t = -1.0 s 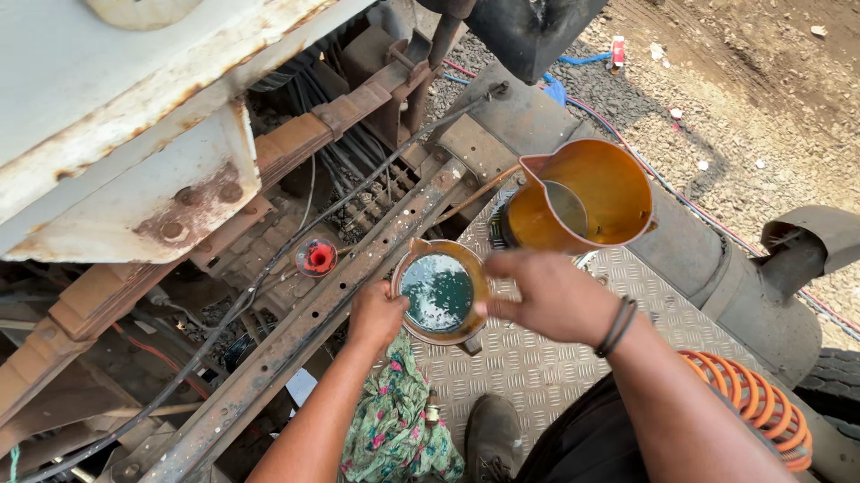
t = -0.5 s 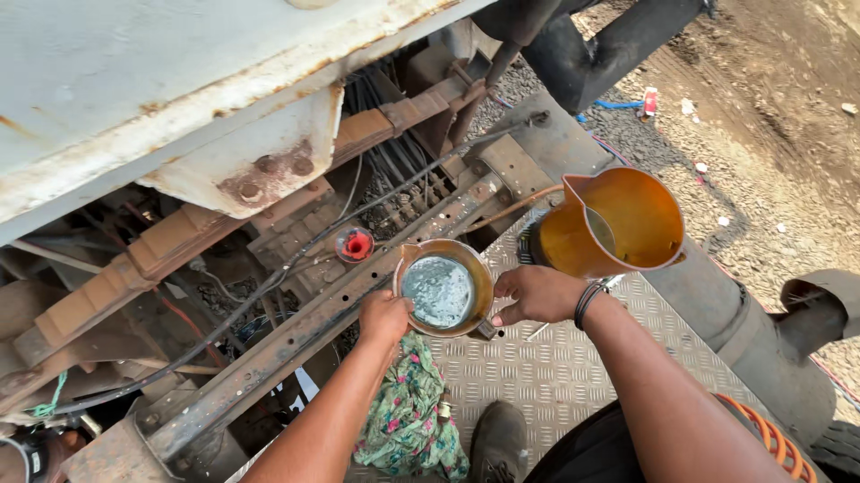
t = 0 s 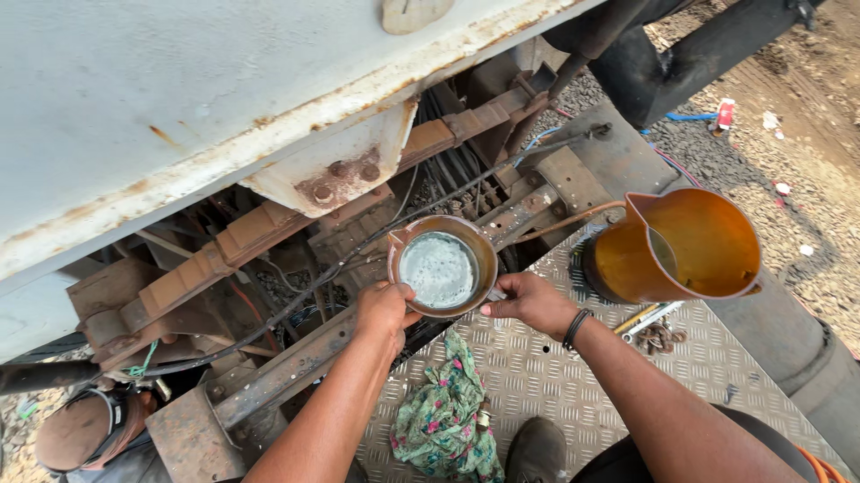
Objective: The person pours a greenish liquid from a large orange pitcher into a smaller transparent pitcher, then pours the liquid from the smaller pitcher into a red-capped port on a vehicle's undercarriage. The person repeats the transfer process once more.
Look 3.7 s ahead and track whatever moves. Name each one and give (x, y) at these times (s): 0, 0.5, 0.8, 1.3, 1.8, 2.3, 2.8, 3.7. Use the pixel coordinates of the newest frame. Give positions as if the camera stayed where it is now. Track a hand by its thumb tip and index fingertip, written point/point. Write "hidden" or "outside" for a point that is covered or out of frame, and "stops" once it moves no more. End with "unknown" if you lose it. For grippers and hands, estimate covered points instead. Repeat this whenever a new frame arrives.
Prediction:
small translucent pitcher: (442, 267) (453, 237) (465, 228) (468, 225) stops
left hand: (410, 292)/(410, 286) (416, 271)/(418, 272) (433, 305)/(422, 293) (455, 338)/(432, 276) (433, 362)/(437, 334) (423, 368)/(436, 333) stops
right hand: (484, 310)/(491, 307) (503, 262)/(504, 258) (518, 246)/(523, 245) (519, 242)/(525, 242) (522, 239)/(528, 237) (519, 238)/(523, 237) (519, 237)/(522, 235) (517, 232)/(521, 232)

